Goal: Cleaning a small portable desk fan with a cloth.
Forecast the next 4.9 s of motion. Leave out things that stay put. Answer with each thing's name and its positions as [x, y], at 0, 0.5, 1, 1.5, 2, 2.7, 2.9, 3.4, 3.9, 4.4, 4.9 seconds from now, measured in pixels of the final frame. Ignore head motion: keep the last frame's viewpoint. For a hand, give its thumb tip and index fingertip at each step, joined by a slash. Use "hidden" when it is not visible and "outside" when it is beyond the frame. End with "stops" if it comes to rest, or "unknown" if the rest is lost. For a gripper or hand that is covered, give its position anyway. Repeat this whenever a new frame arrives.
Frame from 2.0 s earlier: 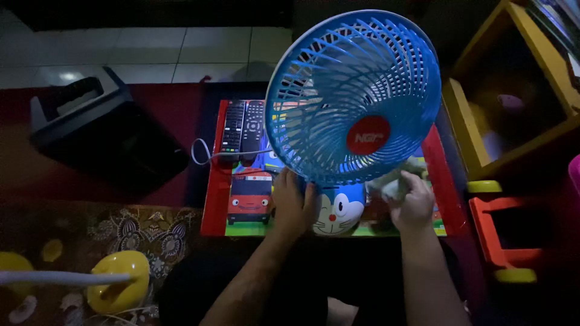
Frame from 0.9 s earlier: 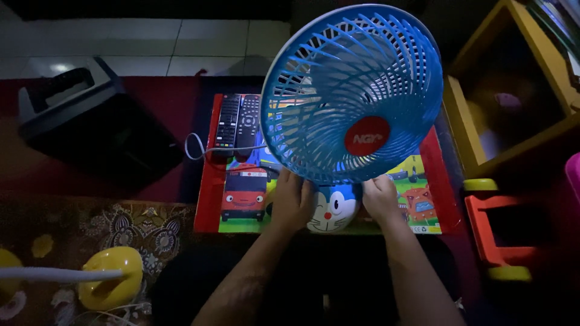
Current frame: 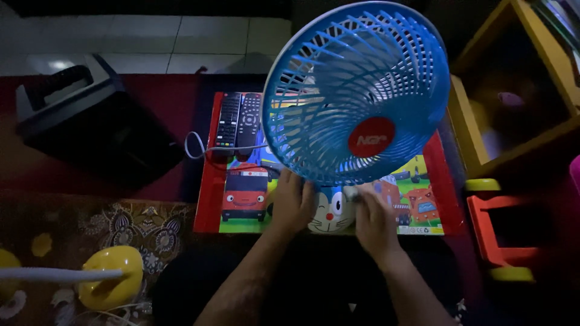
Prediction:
pale grey cleaning cloth: [353, 193] [348, 193] [339, 201] [332, 208] [285, 177] [322, 213] [336, 221] [363, 190] [355, 191] [346, 195] [348, 195]
left hand: [308, 182]/[308, 168] [309, 183]/[310, 163] [308, 183]/[308, 166] [309, 180]/[310, 165] [262, 168]/[291, 151] [292, 167]/[296, 159] [301, 175]/[305, 161] [302, 178]/[303, 166] [303, 179]/[305, 165] [303, 178]/[305, 163] [302, 175]/[302, 159]
right hand: [360, 200]/[358, 190] [347, 200]/[347, 195] [335, 224]/[329, 193] [330, 239]/[325, 212] [296, 204]/[292, 178] [307, 244]/[299, 221] [332, 245]/[324, 226] [366, 192]/[363, 192] [359, 195]/[357, 189] [352, 214]/[346, 195] [359, 170]/[354, 166]

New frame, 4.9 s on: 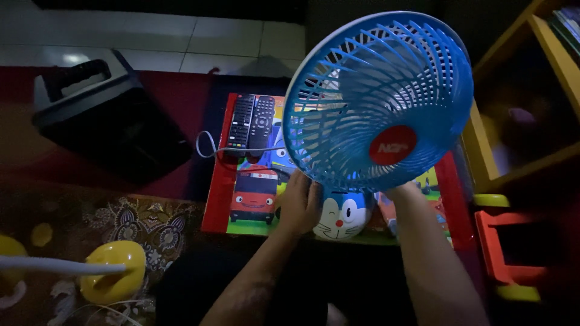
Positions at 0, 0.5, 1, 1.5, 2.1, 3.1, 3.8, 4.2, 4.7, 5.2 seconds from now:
blue and white desk fan: [372, 122] [377, 124] [374, 124] [374, 127] [375, 126] [382, 126] [380, 126] [382, 123] [388, 124] [392, 122]
pale grey cleaning cloth: [360, 205] [361, 204] [362, 203] [355, 204] [345, 207] [387, 200] [361, 205] [343, 209] [343, 202] [331, 193]
left hand: [314, 182]/[316, 166] [316, 182]/[317, 165] [316, 183]/[317, 168] [316, 186]/[318, 171] [315, 184]/[319, 169] [320, 185]/[322, 171] [319, 186]/[321, 172] [318, 183]/[319, 166] [328, 182]/[326, 167] [314, 185]/[322, 168]
right hand: [371, 180]/[366, 175] [373, 186]/[367, 182] [366, 207]/[365, 201] [368, 188]/[366, 178] [340, 223]/[331, 201] [377, 205]/[378, 199] [380, 190]/[372, 190] [349, 222]/[338, 205] [369, 195]/[374, 181] [359, 182]/[358, 170]

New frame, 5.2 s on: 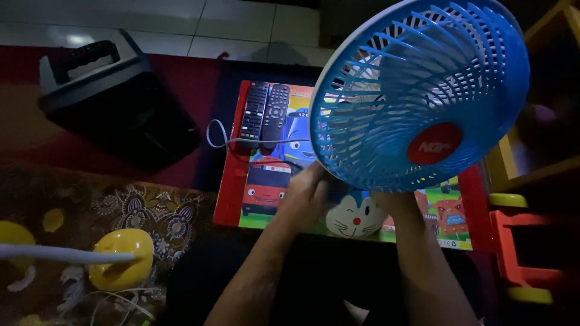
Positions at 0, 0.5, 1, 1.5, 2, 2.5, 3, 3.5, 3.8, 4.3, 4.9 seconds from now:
blue and white desk fan: [408, 115] [406, 115] [406, 108] [414, 118] [423, 122] [420, 127] [420, 118] [430, 114] [436, 115] [398, 114] [386, 116]
pale grey cleaning cloth: [342, 189] [330, 179] [318, 170] [299, 152] [302, 161] [304, 161] [300, 157] [295, 154] [301, 155] [316, 176] [335, 204]
left hand: [324, 180]/[332, 162] [326, 159]/[332, 154] [329, 170]/[334, 158] [288, 148]/[299, 147] [292, 149]/[302, 149] [296, 149]/[303, 151] [290, 148]/[300, 151] [285, 147]/[294, 147] [295, 151]/[301, 150] [323, 174]/[324, 154] [335, 211]/[328, 168]
right hand: [367, 177]/[367, 164] [360, 184]/[365, 161] [363, 170]/[357, 154] [369, 141]/[368, 130] [372, 139]/[369, 132] [375, 145]/[370, 135] [382, 139]/[376, 128] [376, 146]/[377, 124] [361, 157]/[361, 147] [355, 168]/[352, 155] [343, 210]/[355, 201]

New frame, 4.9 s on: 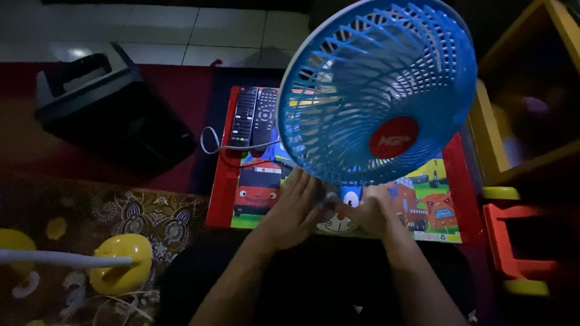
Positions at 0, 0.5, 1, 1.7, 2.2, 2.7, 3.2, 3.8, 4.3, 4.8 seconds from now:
blue and white desk fan: [372, 113] [355, 112] [357, 113] [355, 110] [360, 109] [359, 109] [356, 107] [359, 106] [364, 109] [370, 109]
pale grey cleaning cloth: [324, 199] [283, 193] [321, 199] [323, 203] [327, 203] [336, 194] [333, 192] [364, 189] [336, 195] [341, 198]
left hand: [324, 206]/[316, 165] [310, 164]/[316, 153] [323, 192]/[312, 160] [320, 185]/[308, 157] [328, 188]/[319, 154] [357, 227]/[328, 180] [366, 243]/[343, 193] [373, 214]/[368, 179] [317, 185]/[312, 166] [317, 179]/[317, 160]
right hand: [335, 206]/[347, 197] [327, 198]/[339, 175] [347, 195]/[349, 189] [363, 190]/[367, 170] [367, 186]/[366, 178] [372, 187]/[376, 160] [378, 183]/[361, 167] [400, 184]/[382, 164] [337, 185]/[353, 168] [357, 189]/[357, 186]

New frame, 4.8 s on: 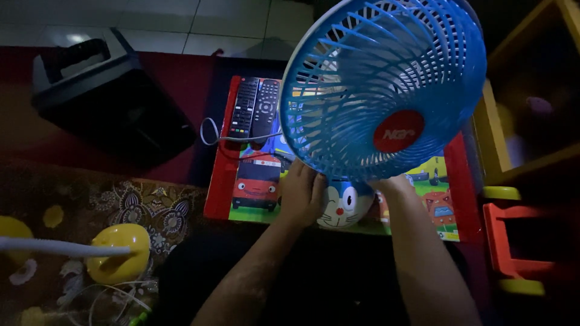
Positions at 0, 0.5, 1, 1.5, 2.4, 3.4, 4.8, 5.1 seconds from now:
blue and white desk fan: [377, 106] [376, 106] [378, 108] [379, 106] [383, 105] [388, 102] [397, 103] [393, 103]
pale grey cleaning cloth: [343, 195] [347, 198] [351, 201] [358, 198] [354, 195] [343, 196] [298, 164] [323, 192]
left hand: [320, 175]/[321, 156] [318, 173]/[321, 155] [318, 175]/[325, 158] [319, 172]/[323, 154] [320, 173]/[323, 157] [318, 173]/[325, 153] [274, 140]/[300, 140] [284, 145]/[304, 144]
right hand: [358, 186]/[358, 184] [373, 193]/[371, 193] [342, 207]/[367, 177] [353, 212]/[363, 191] [343, 221]/[354, 193] [334, 226]/[337, 191] [301, 205]/[299, 182] [316, 230]/[308, 202]

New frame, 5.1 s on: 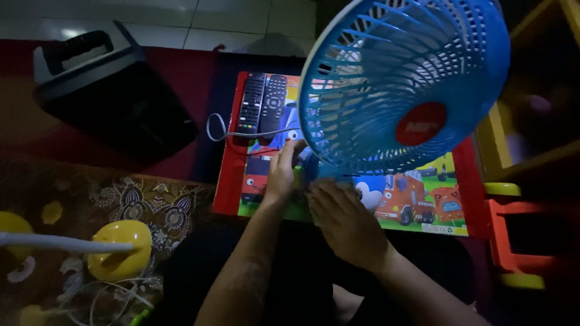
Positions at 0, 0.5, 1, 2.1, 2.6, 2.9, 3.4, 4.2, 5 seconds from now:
blue and white desk fan: [396, 100] [382, 101] [384, 100] [385, 100] [391, 100] [390, 99] [392, 97] [393, 99] [394, 101]
pale grey cleaning cloth: [328, 187] [371, 194] hidden [344, 196] [346, 193] [345, 193] [345, 194] [301, 155] [329, 188]
left hand: [288, 141]/[307, 140] [326, 160]/[325, 144] [323, 163]/[323, 145] [323, 158]/[323, 147] [326, 161]/[324, 147] [325, 160]/[322, 145] [318, 157]/[324, 144] [282, 141]/[303, 133] [288, 141]/[307, 137]
right hand: [320, 226]/[313, 198] [374, 207]/[381, 177] [371, 164]/[366, 161] [337, 221]/[351, 183] [329, 214]/[352, 181] [328, 215]/[351, 172] [326, 223]/[346, 182] [304, 182]/[301, 154] [321, 229]/[316, 202]

